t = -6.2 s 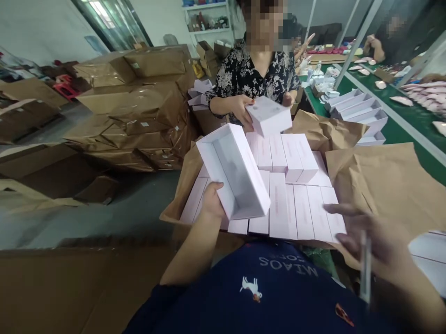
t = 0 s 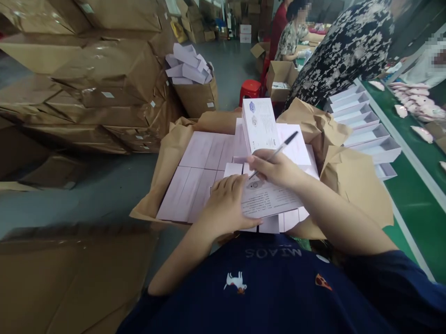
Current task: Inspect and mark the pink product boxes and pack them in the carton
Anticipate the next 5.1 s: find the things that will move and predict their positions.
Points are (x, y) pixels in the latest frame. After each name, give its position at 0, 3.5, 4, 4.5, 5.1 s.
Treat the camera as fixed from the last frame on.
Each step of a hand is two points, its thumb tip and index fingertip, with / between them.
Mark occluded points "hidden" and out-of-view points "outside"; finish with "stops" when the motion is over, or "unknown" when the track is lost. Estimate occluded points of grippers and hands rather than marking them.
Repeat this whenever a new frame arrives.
pen with black cap: (275, 153) (396, 231) (417, 251) outside (290, 156)
pink box base with printed back: (268, 196) (397, 236) (401, 236) stops
pink box with printed back: (260, 124) (260, 124) (258, 154) (255, 197) (273, 197)
left hand: (259, 221)/(250, 176) (250, 196)/(235, 174) unknown
right hand: (242, 159)/(255, 171) (385, 224)/(397, 231) (402, 241)/(414, 247) outside (262, 162)/(269, 171)

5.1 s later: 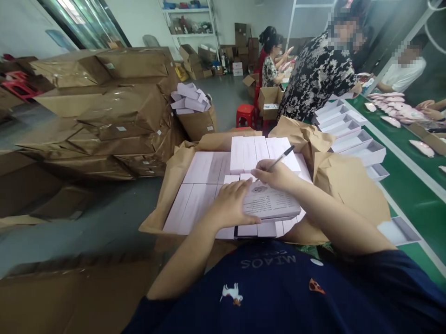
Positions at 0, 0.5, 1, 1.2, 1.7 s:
pen with black cap: (275, 162) (273, 161) (274, 158) (287, 153) (304, 196)
left hand: (261, 223)/(253, 180) (260, 222)/(253, 182) (261, 221)/(253, 181) (262, 221)/(255, 178) (236, 223)/(207, 184)
right hand: (252, 170)/(258, 176) (254, 175)/(264, 175) (255, 172)/(266, 174) (254, 155)/(267, 164) (294, 217)/(303, 191)

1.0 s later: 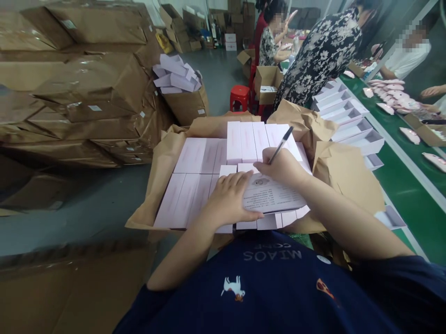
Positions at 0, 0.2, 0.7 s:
pen with black cap: (279, 148) (295, 143) (311, 190)
left hand: (262, 215)/(253, 172) (264, 216)/(255, 169) (235, 217)/(202, 176)
right hand: (256, 163)/(268, 166) (257, 144)/(270, 155) (299, 212)/(310, 184)

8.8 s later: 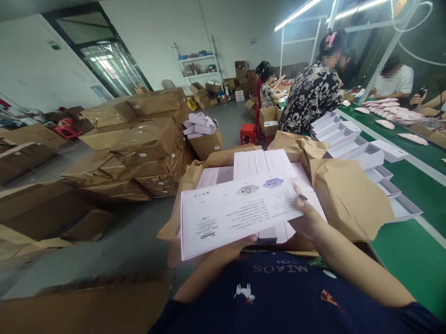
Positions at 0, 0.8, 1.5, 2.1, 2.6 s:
pen with black cap: (300, 195) (280, 175) (262, 176) (268, 167) (312, 171)
pink box base with printed back: (238, 212) (260, 206) (260, 210) (259, 209) (251, 209)
right hand: (297, 200)/(292, 191) (267, 166)/(260, 171) (249, 187)/(254, 185) (245, 179)/(254, 181) (292, 174)/(291, 168)

